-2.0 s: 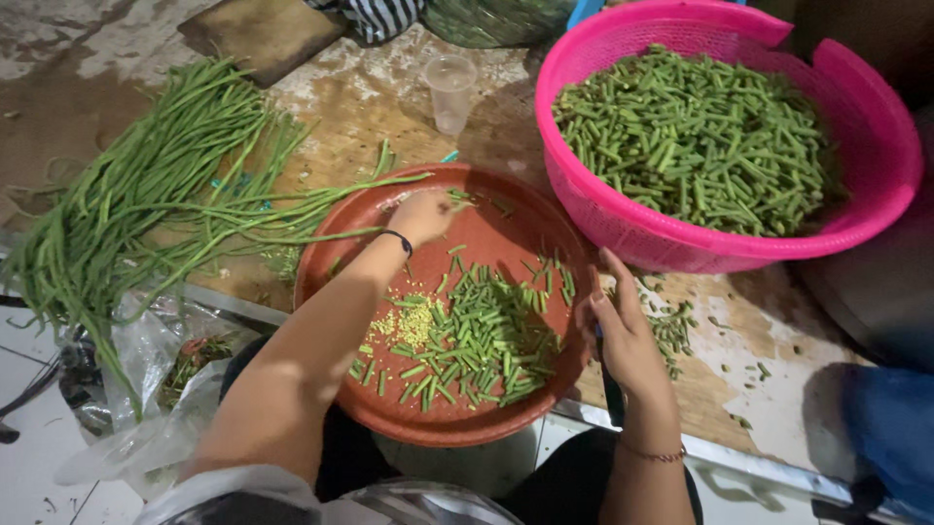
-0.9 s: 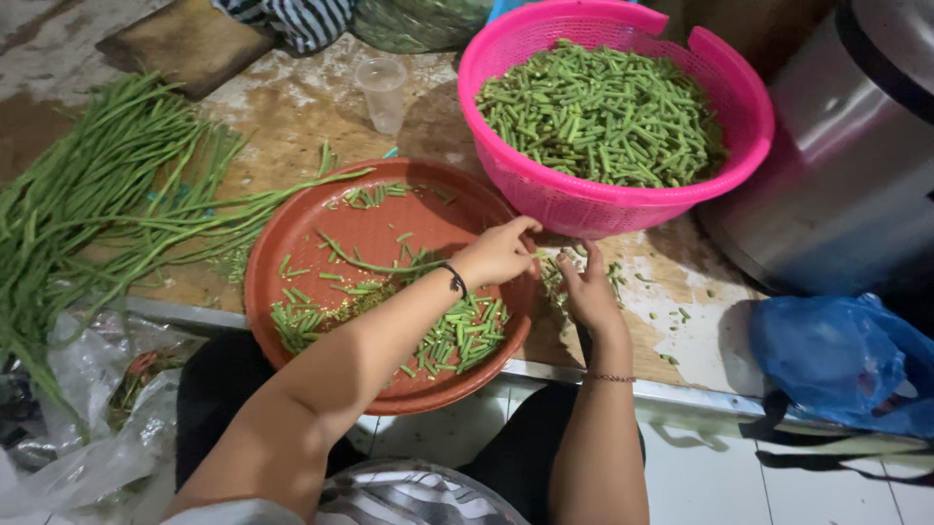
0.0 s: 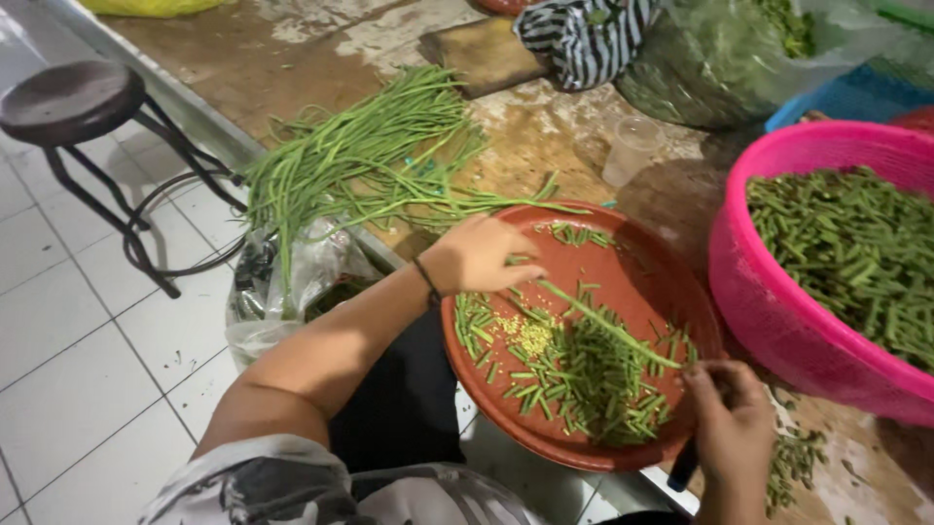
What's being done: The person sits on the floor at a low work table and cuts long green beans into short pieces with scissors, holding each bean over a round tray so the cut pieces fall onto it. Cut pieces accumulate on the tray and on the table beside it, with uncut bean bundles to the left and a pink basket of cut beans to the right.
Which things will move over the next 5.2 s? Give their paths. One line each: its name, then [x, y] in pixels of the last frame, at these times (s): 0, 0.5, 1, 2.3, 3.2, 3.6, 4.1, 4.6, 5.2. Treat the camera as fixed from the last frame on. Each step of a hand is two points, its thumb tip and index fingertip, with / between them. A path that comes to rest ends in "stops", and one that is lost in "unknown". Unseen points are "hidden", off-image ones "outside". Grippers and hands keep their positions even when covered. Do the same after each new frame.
small knife with black and blue handle: [692, 445] [614, 386] [624, 411] [606, 439] [620, 435] [608, 434] [621, 437] [606, 433] [621, 437]
long green bean: [581, 308] [510, 310] [492, 305] [495, 328] [495, 324] [509, 329] [500, 328] [509, 330] [492, 333]
left hand: [538, 275]/[532, 258] [564, 324]/[573, 326] [593, 313]/[596, 315] [590, 353]/[594, 347] [589, 348]/[596, 345] [598, 362]/[602, 359] [589, 353]/[591, 349] [591, 365]/[594, 361] [584, 354]/[586, 350]
right hand: [693, 367]/[693, 367] [601, 328]/[603, 325] [639, 352]/[638, 324] [601, 383]/[608, 356] [617, 382]/[619, 356] [608, 376]/[611, 358] [620, 383]/[621, 357] [604, 379]/[605, 362] [617, 383]/[617, 357]

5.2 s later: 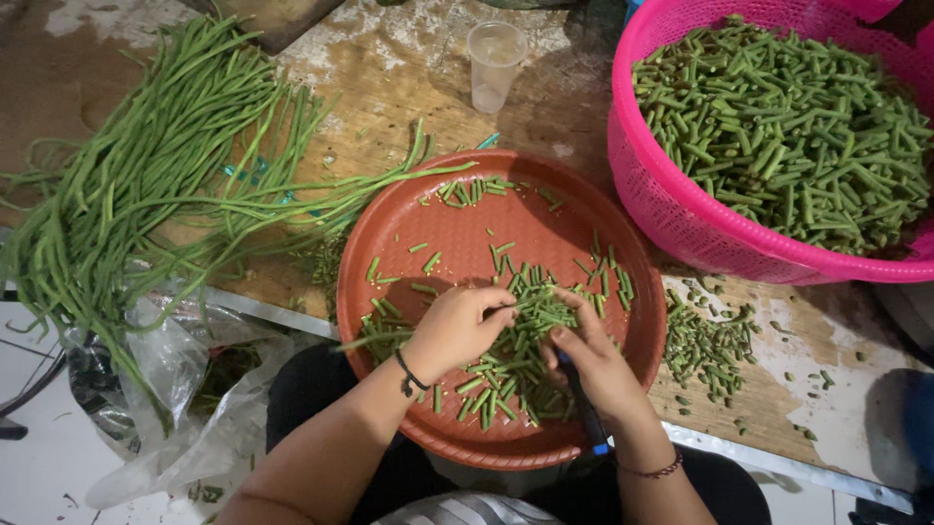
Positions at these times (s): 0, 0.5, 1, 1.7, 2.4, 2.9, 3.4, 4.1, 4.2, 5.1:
long green bean: [409, 332] [426, 333] [453, 326] [524, 306] [520, 313] [534, 324] [519, 311] stops
left hand: [512, 315]/[513, 307] [529, 334]/[531, 326] [515, 318]/[519, 298] [517, 322]/[519, 310] [517, 326]/[517, 314] [526, 334]/[528, 323] [513, 323]/[512, 316] [518, 326]/[519, 309] [517, 324]/[519, 309] [519, 329]/[519, 328]
right hand: [554, 332]/[545, 302] [540, 329]/[539, 304] [556, 336]/[545, 306] [537, 342]/[531, 311] [551, 338]/[541, 297] [545, 335]/[541, 304] [547, 343]/[545, 302] [542, 345]/[532, 315] [547, 339]/[539, 309] [536, 349]/[534, 317]

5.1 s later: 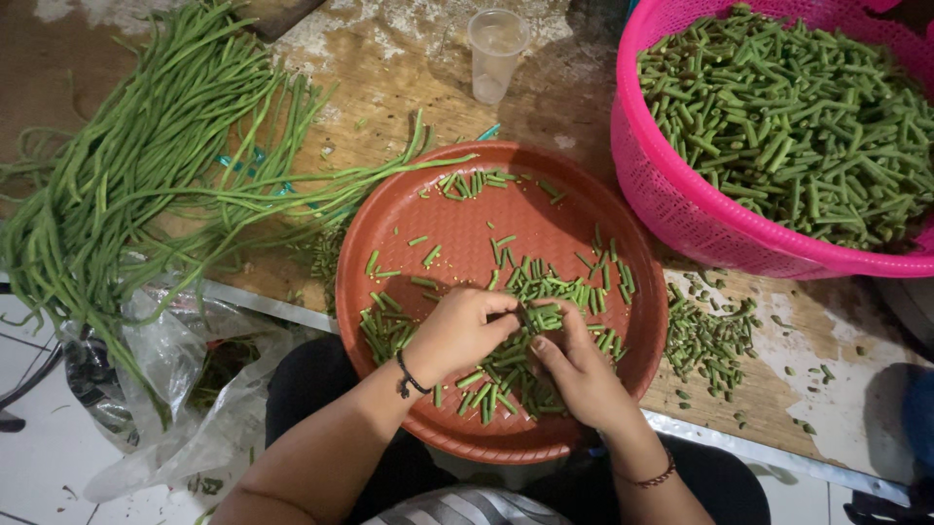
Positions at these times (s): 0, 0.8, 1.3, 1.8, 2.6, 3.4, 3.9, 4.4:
small knife with black and blue handle: [559, 382] [572, 382] [567, 385] [567, 386] [571, 383] [564, 392] [582, 351] [709, 306]
long green bean: [525, 305] [524, 306] [530, 301] [524, 305] [523, 309] [537, 325] [552, 324] hidden
left hand: [519, 322]/[519, 320] [518, 316]/[522, 314] [523, 319]/[533, 300] [516, 316]/[525, 315] [515, 317]/[518, 316] [528, 331]/[528, 329] [544, 333]/[546, 341] [469, 176]/[472, 153]
right hand: [535, 341]/[535, 309] [550, 335]/[547, 297] [546, 339]/[544, 302] [547, 343]/[554, 290] [551, 335]/[547, 303] [542, 334]/[544, 309] [550, 340]/[556, 330] [685, 310]/[699, 297]

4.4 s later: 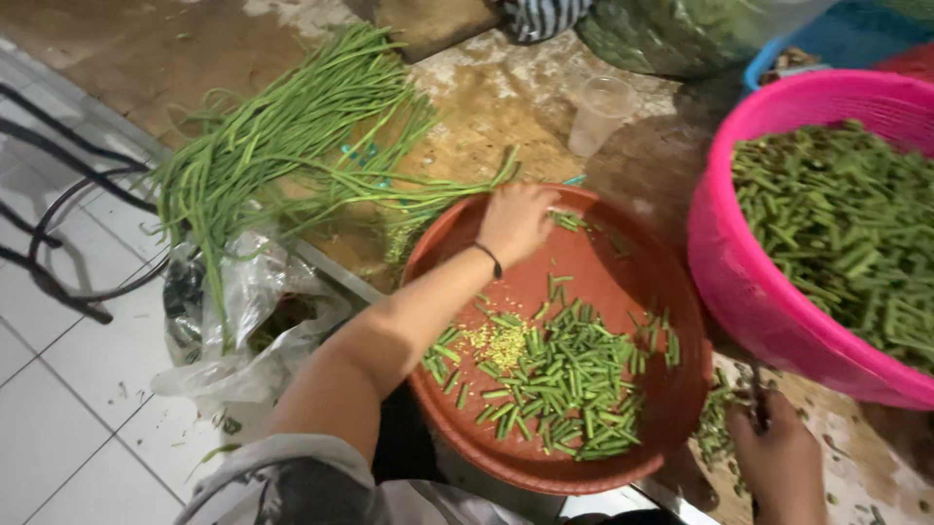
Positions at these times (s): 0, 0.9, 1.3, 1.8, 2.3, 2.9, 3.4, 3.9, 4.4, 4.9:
small knife with black and blue handle: [760, 413] [667, 438] [700, 442] [735, 448] [781, 471] [618, 397] [615, 417] [589, 437] stops
long green bean: [394, 195] [482, 272] [515, 309] [504, 314] [598, 328] [430, 309] [443, 314] [453, 320] stops
left hand: [547, 219]/[556, 200] [650, 312]/[655, 304] [714, 362]/[720, 353] [712, 357]/[744, 324] [565, 328]/[580, 303] [489, 277]/[495, 252] [579, 309]/[580, 312] [574, 338]/[579, 333] [571, 348]/[576, 334] [566, 339]/[567, 340]
right hand: [732, 409]/[751, 401] [681, 372]/[707, 334] [726, 379]/[734, 354] [785, 394]/[768, 385] [849, 405]/[856, 412] [609, 320]/[609, 325] [631, 346]/[628, 313] [586, 373]/[610, 333] [590, 377]/[609, 336] [580, 379]/[604, 330]

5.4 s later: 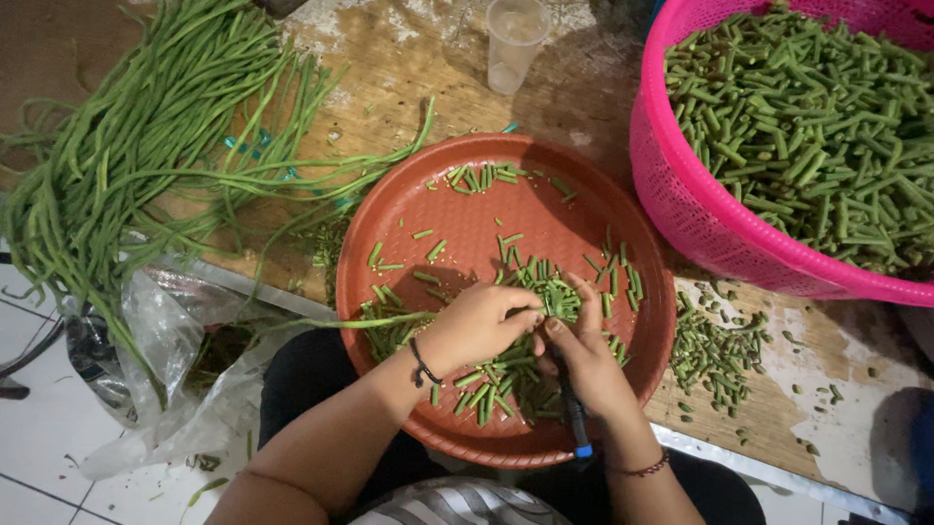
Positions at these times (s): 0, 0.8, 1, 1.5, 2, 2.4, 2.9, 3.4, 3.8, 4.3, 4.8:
left hand: [535, 316]/[539, 313] [521, 306]/[525, 301] [530, 316]/[532, 308] [518, 307]/[529, 276] [530, 315]/[537, 302] [525, 311]/[531, 282] [522, 306]/[529, 296] [527, 306]/[530, 295] [522, 304]/[527, 299] [528, 309]/[536, 299] [531, 317]/[538, 307]
right hand: [550, 324]/[564, 275] [543, 339]/[561, 278] [547, 330]/[558, 281] [555, 330]/[551, 291] [552, 327]/[566, 278] [550, 335]/[545, 295] [551, 333]/[573, 276] [563, 333]/[563, 284] [558, 333]/[566, 281] [552, 326]/[560, 283] [553, 322]/[554, 297]

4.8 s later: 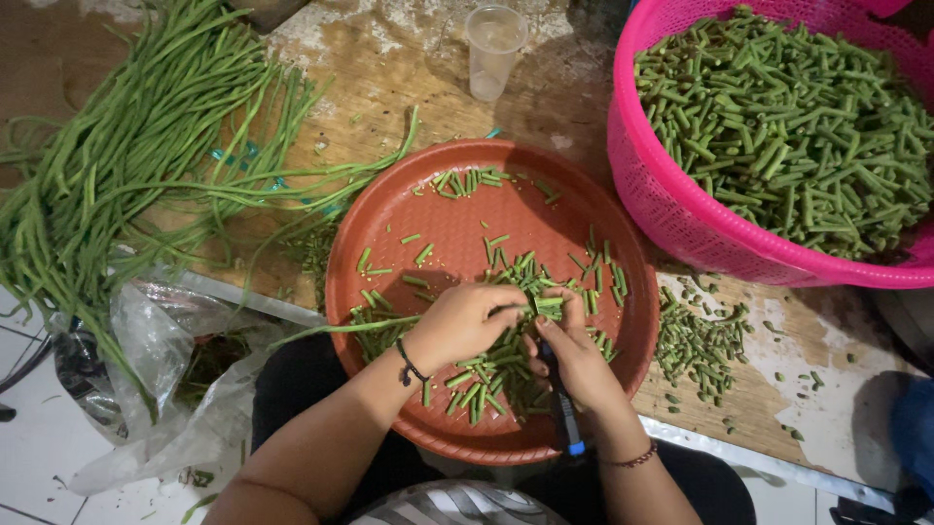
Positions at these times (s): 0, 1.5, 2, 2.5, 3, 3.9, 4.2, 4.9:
left hand: [518, 316]/[525, 307] [520, 320]/[527, 316] [514, 307]/[517, 292] [515, 308]/[518, 300] [513, 309]/[516, 293] [516, 305]/[518, 282] [510, 305]/[513, 302] [518, 309]/[517, 287]
right hand: [540, 320]/[540, 296] [539, 324]/[544, 289] [534, 332]/[528, 294] [534, 331]/[551, 279] [536, 332]/[532, 297] [540, 333]/[541, 289] [545, 327]/[549, 284] [538, 334]/[538, 290]

